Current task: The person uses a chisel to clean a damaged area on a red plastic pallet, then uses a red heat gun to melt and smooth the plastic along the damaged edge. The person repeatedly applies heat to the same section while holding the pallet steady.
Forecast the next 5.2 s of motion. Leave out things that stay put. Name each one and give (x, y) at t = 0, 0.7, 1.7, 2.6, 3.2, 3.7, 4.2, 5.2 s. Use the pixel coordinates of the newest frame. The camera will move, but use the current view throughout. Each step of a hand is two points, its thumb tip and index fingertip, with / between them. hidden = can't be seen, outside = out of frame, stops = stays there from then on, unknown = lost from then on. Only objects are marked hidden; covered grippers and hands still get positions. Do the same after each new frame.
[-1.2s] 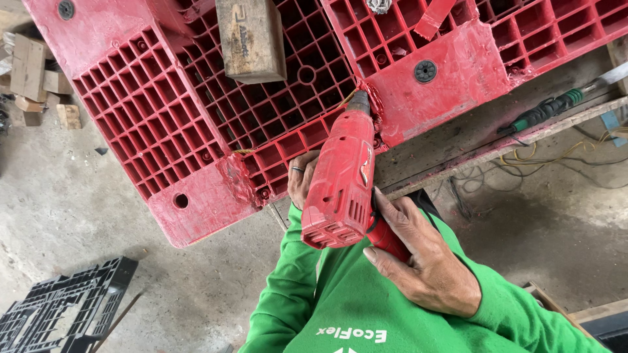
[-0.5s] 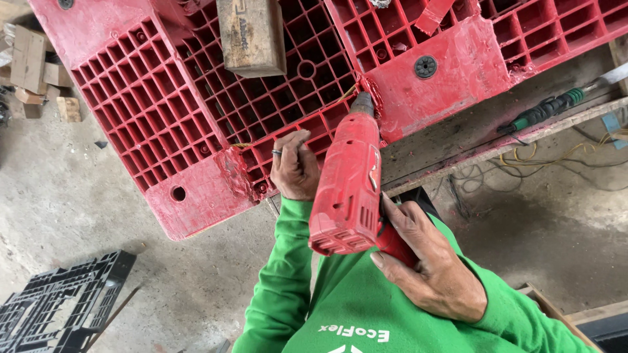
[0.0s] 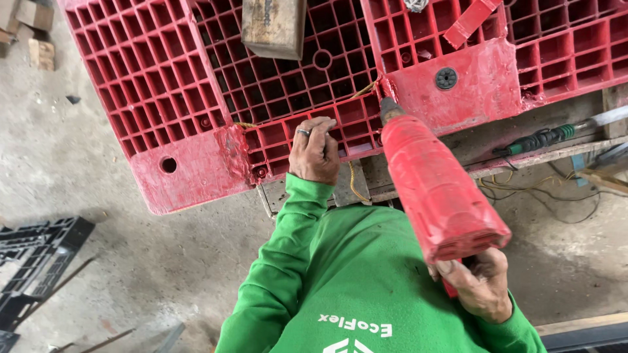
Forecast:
red heat gun: (437, 186) (459, 167) (486, 123) (505, 133) (459, 98) (436, 100) (441, 132) (500, 115)
left hand: (324, 135)/(330, 121) (327, 133)/(332, 118) (328, 133)/(330, 118) (329, 132)/(331, 118) (329, 131)/(330, 116) (332, 135)/(332, 119) (328, 136)/(331, 120) (312, 132)/(315, 118)
right hand: (439, 261)/(435, 246) (459, 247)/(447, 209) (504, 198)/(483, 168) (531, 209)/(497, 170) (471, 174)/(459, 139) (443, 174)/(435, 139) (445, 201)/(434, 164) (542, 170)/(497, 174)

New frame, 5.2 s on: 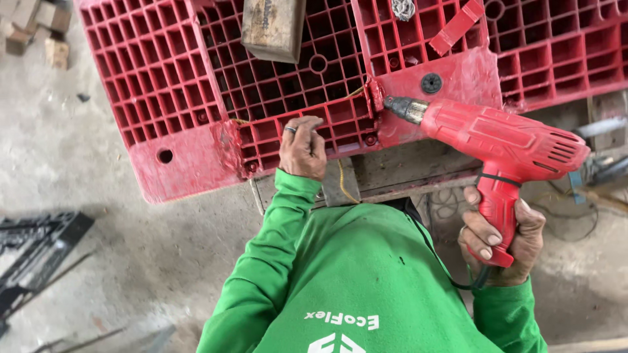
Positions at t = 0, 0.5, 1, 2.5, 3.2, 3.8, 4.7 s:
red heat gun: (496, 145) (513, 131) (515, 128) (499, 191) (546, 246) outside outside
chisel with green and black handle: (584, 131) (584, 131) (584, 131) (584, 131) (584, 131) (584, 131) (509, 186)
left hand: (313, 135)/(317, 122) (309, 126)/(312, 116) (368, 167)/(370, 158) (454, 231)/(464, 200) (517, 264)/(524, 254) (540, 232)/(544, 216) (492, 203)/(486, 179)
right hand: (528, 204)/(485, 202) (553, 187)/(505, 190) (556, 182)/(513, 188) (504, 251)/(463, 238) (494, 271)/(537, 262) (594, 231)/outside (599, 216)/outside

